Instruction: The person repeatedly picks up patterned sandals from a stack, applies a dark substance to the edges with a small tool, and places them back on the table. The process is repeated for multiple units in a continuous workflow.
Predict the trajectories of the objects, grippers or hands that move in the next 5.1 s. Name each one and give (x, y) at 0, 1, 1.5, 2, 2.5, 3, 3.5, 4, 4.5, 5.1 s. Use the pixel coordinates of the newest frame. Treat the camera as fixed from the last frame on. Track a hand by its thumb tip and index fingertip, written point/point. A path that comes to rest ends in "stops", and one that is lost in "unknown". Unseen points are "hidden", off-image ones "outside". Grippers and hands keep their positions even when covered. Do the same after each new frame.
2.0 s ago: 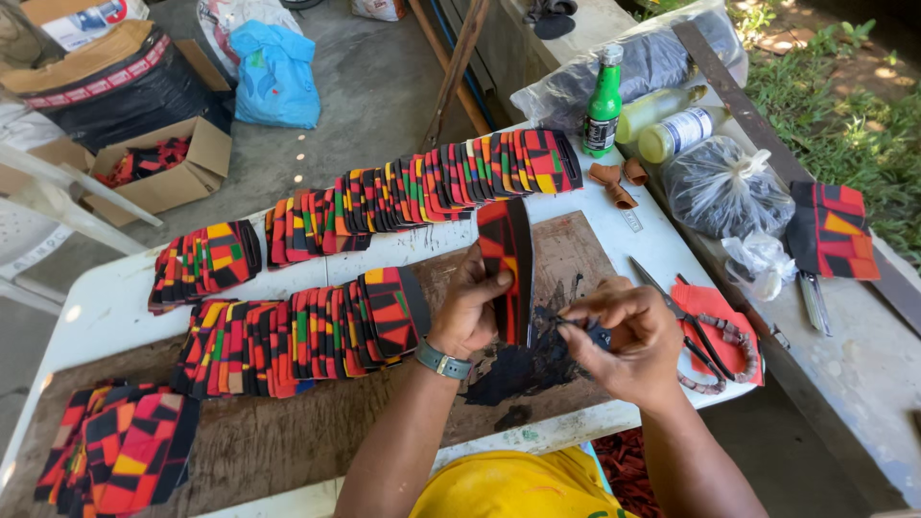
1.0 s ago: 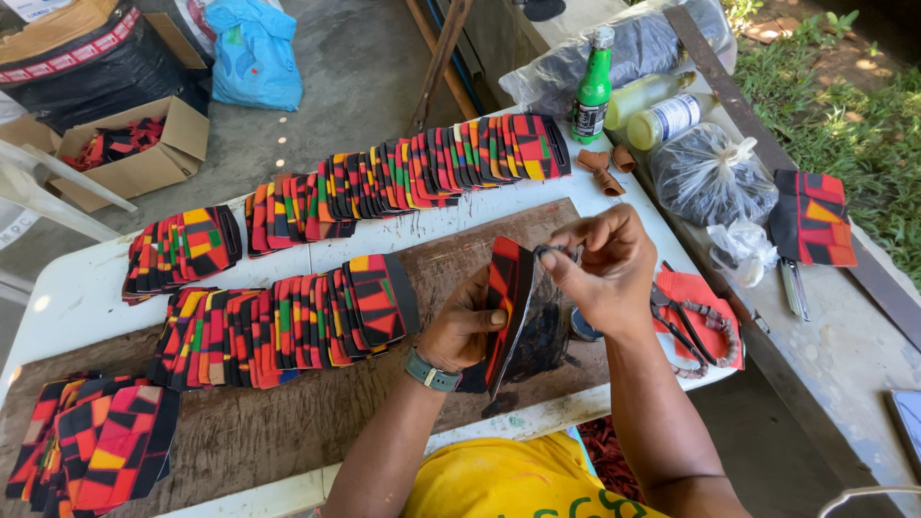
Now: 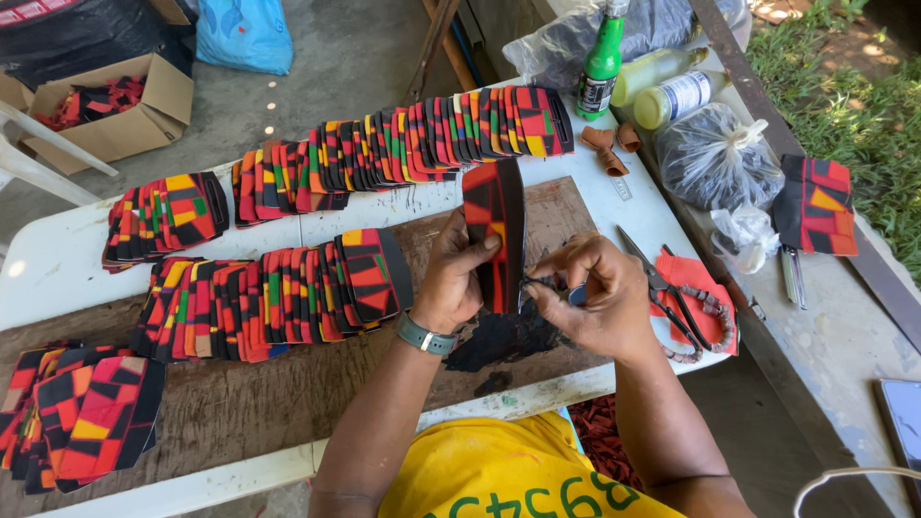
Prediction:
small black dye applicator: (532, 281) (541, 315) (535, 273) (538, 273) (546, 312) (528, 306) (544, 270) (559, 247) (611, 257) (597, 276)
red patterned sandal piece with yellow triangle: (495, 235) (489, 231) (495, 239) (491, 238) (482, 236) (493, 264) (505, 284) (499, 295) (385, 258) (385, 269)
left hand: (496, 241)/(493, 207) (491, 239)/(480, 200) (495, 247)/(485, 206) (493, 246)/(478, 205) (486, 246)/(475, 205) (495, 270)/(490, 221) (501, 293)/(504, 240) (497, 302)/(504, 249) (388, 254)/(360, 216) (391, 273)/(345, 218)
right hand: (535, 293)/(579, 285) (534, 321)/(571, 320) (537, 286)/(544, 276) (541, 283)/(575, 262) (544, 321)/(557, 305) (531, 316)/(572, 300) (542, 283)/(587, 268) (565, 255)/(610, 238) (615, 262)/(656, 247) (602, 280)/(640, 271)

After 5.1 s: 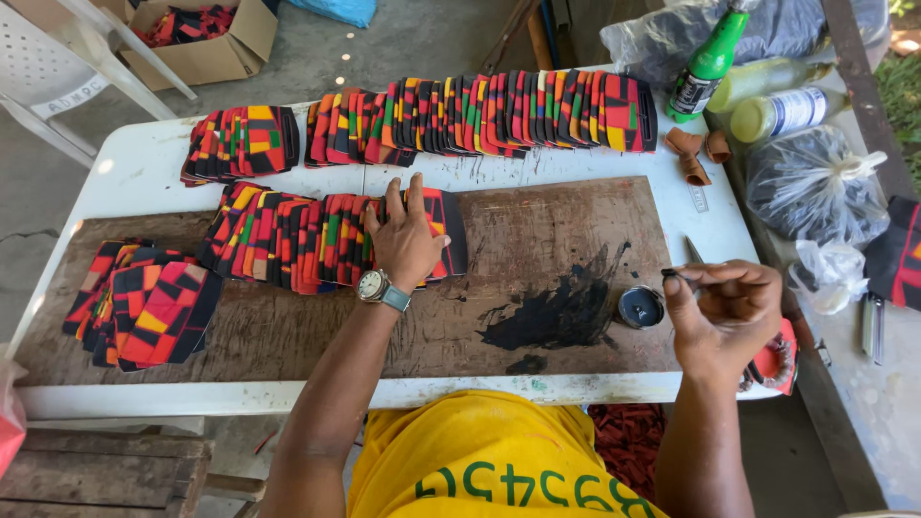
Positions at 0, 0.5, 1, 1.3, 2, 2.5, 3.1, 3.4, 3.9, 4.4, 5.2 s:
small black dye applicator: (672, 273) (549, 277) (452, 306) (423, 307) (443, 295) (448, 296) (449, 311) (492, 317) (666, 299) (754, 284) (657, 273)
red and pink patterned sandal piece: (167, 311) (167, 311) (167, 311) (167, 311) (167, 311) (144, 288) (139, 296) (108, 286) (584, 128) (675, 200) (548, 189)
small stack of patterned sandal pieces: hidden hidden hidden hidden hidden (134, 301) (140, 312) (128, 290) (620, 138) (708, 200) (706, 195)
left hand: (447, 237)/(413, 174) (429, 315)/(387, 269) (400, 336)/(373, 300) (398, 325)/(386, 310) (194, 304)/(125, 295) (179, 305)/(115, 299) (173, 324)/(106, 326) (152, 319)/(115, 315) (554, 147)/(542, 106) (675, 196)/(651, 163) (538, 211)/(540, 181)
right hand: (678, 278)/(721, 276) (548, 284)/(582, 248) (457, 310)/(467, 276) (427, 311)/(434, 286) (450, 299)/(457, 262) (453, 301)/(460, 262) (456, 315)/(466, 286) (497, 323)/(504, 293) (661, 314)/(680, 291) (758, 298)/(794, 279) (662, 276)/(680, 247)

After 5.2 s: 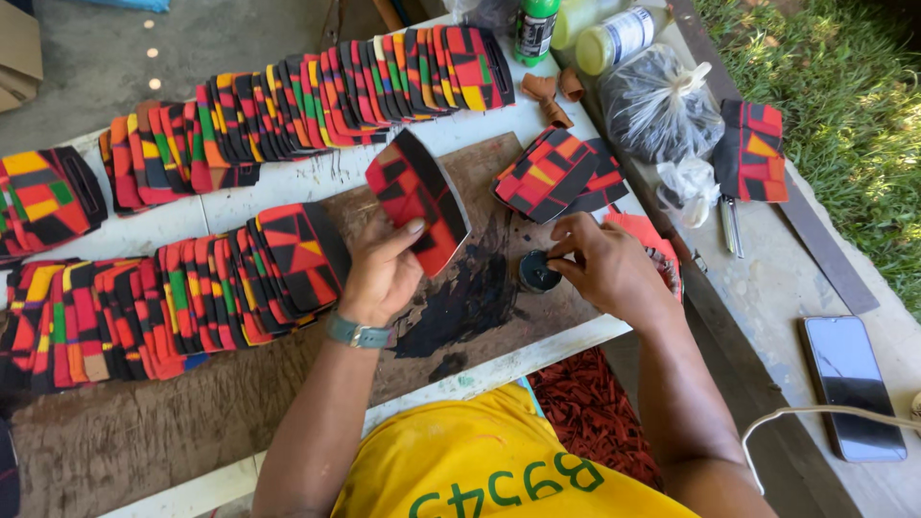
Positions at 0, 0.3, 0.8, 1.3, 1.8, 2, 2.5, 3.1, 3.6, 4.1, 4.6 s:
small black dye applicator: (548, 263) (530, 258) (538, 255) (503, 232) (492, 245) (482, 275) (487, 291) (504, 246) (504, 223) (488, 281) (483, 280)
red and pink patterned sandal piece: (419, 201) (368, 240) (419, 229) (449, 223) (438, 214) (423, 206) (450, 246) (466, 279) (438, 237) (427, 218) (440, 254)
left hand: (415, 227)/(408, 193) (377, 254)/(369, 231) (412, 241)/(407, 222) (453, 227)/(452, 190) (446, 221)/(444, 183) (431, 213)/(427, 175) (448, 250)/(443, 198) (456, 281)/(462, 221) (442, 242)/(440, 207) (433, 220)/(422, 179) (441, 250)/(434, 195)
right hand: (554, 265)/(564, 233) (528, 267)/(530, 243) (543, 259)/(547, 242) (510, 244)/(561, 210) (495, 255)/(545, 231) (484, 282)/(529, 272) (488, 299)/(538, 291) (506, 259)/(558, 249) (509, 232)/(559, 215) (487, 289)/(528, 280) (486, 291)/(531, 271)

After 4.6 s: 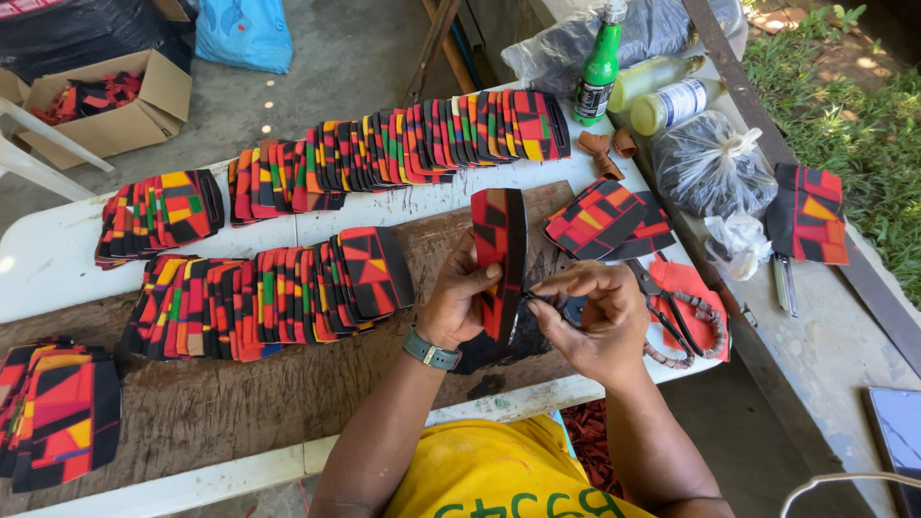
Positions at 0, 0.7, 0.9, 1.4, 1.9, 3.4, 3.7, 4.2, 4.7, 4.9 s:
small black dye applicator: (534, 295) (552, 235) (551, 236) (535, 285) (503, 323) (532, 253) (526, 252) (520, 279) (518, 294) (516, 295)
red and pink patterned sandal piece: (499, 262) (506, 291) (506, 292) (473, 246) (466, 238) (484, 301) (483, 299) (462, 245) (465, 226) (467, 227)
left hand: (499, 270)/(497, 223) (502, 298)/(512, 248) (501, 298)/(513, 247) (473, 253)/(470, 220) (467, 246)/(462, 212) (470, 320)/(486, 264) (470, 316)/(481, 262) (455, 251)/(452, 224) (456, 234)/(455, 208) (460, 234)/(458, 201)
right hand: (536, 306)/(578, 290) (553, 244)/(598, 231) (554, 243)/(599, 229) (540, 289)/(586, 279) (504, 325)/(546, 326) (540, 261)/(582, 254) (539, 254)/(579, 255) (532, 285)/(563, 270) (526, 303)/(559, 289) (520, 305)/(555, 290)

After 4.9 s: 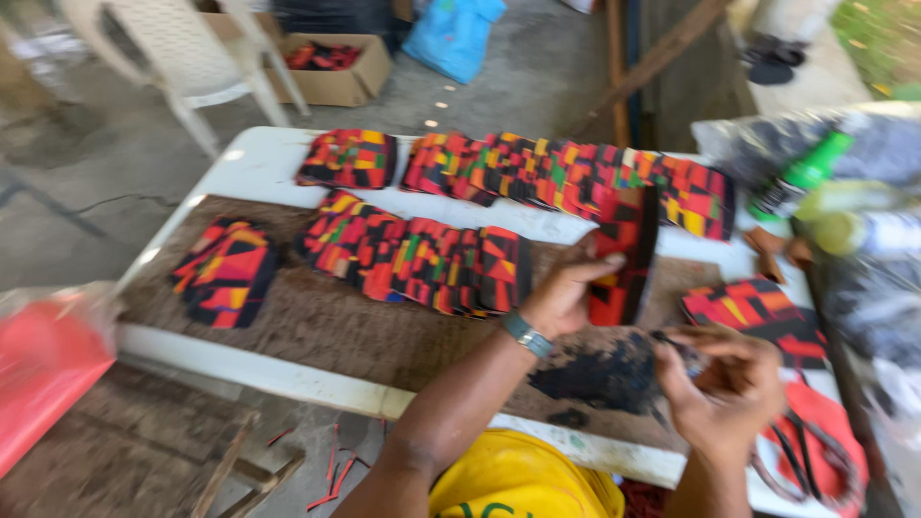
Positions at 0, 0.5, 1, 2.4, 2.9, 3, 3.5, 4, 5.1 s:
small black dye applicator: (662, 337) (646, 340) (686, 323) (811, 378) (793, 381) (799, 386) (832, 418) (822, 412) (710, 360)
red and pink patterned sandal piece: (623, 256) (616, 264) (632, 314) (519, 223) (518, 264) (520, 264) (510, 266) stops
red and orange patterned sandal piece: (737, 308) (737, 308) (737, 308) (737, 308) (737, 308) (737, 308) (737, 308) (738, 304) (574, 271)
left hand: (617, 260)/(625, 229) (618, 270)/(627, 244) (637, 320)/(656, 280) (518, 225)/(508, 189) (518, 262)/(513, 225) (510, 261)/(511, 229) (750, 329)/(732, 296) (723, 324)/(697, 281) (561, 284)/(564, 266)
right hand: (662, 347)/(709, 348) (643, 347)/(693, 350) (690, 335)/(742, 339) (808, 384)/(842, 397) (797, 390)/(834, 402) (800, 394)/(838, 405) (828, 426)/(866, 443) (816, 414)/(792, 401) (706, 366)/(724, 351)

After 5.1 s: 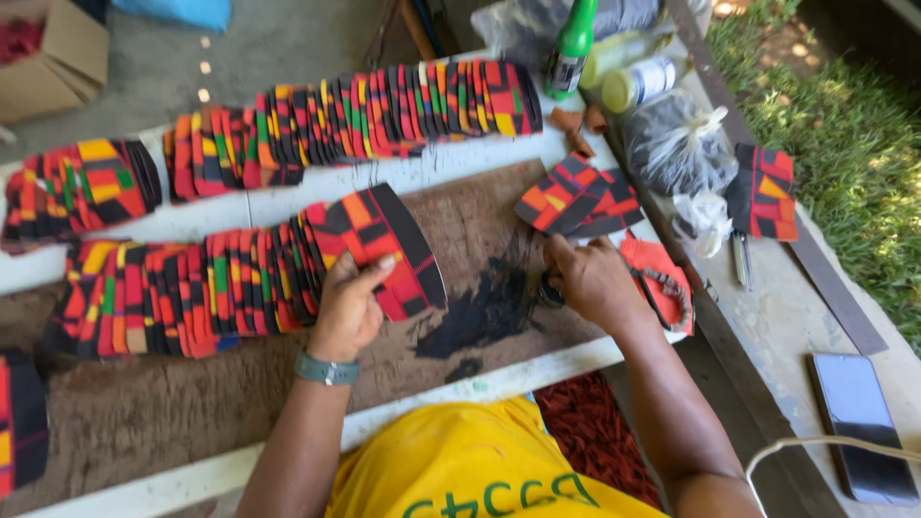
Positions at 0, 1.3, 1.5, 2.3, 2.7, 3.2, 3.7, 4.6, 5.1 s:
small black dye applicator: (550, 273) (505, 298) (506, 311) (517, 242) (509, 259) (490, 287) (481, 332) (497, 289) (530, 244)
red and orange patterned sandal piece: (383, 252) (461, 220) (457, 224) (474, 298) (467, 296) (452, 244) (439, 240) (461, 282) (449, 265)
left hand: (389, 261)/(385, 240) (458, 225)/(457, 188) (456, 227)/(454, 187) (465, 302)/(476, 259) (461, 298)/(473, 254) (449, 250)/(451, 214) (440, 245)/(439, 204) (455, 285)/(465, 241) (447, 265)/(452, 231)
right hand: (549, 280)/(557, 261) (507, 307)/(545, 293) (511, 321)/(552, 310) (526, 252)/(570, 240) (511, 269)/(555, 256) (489, 293)/(534, 294) (485, 344)/(518, 332) (498, 297)/(543, 287) (533, 255)/(545, 238)

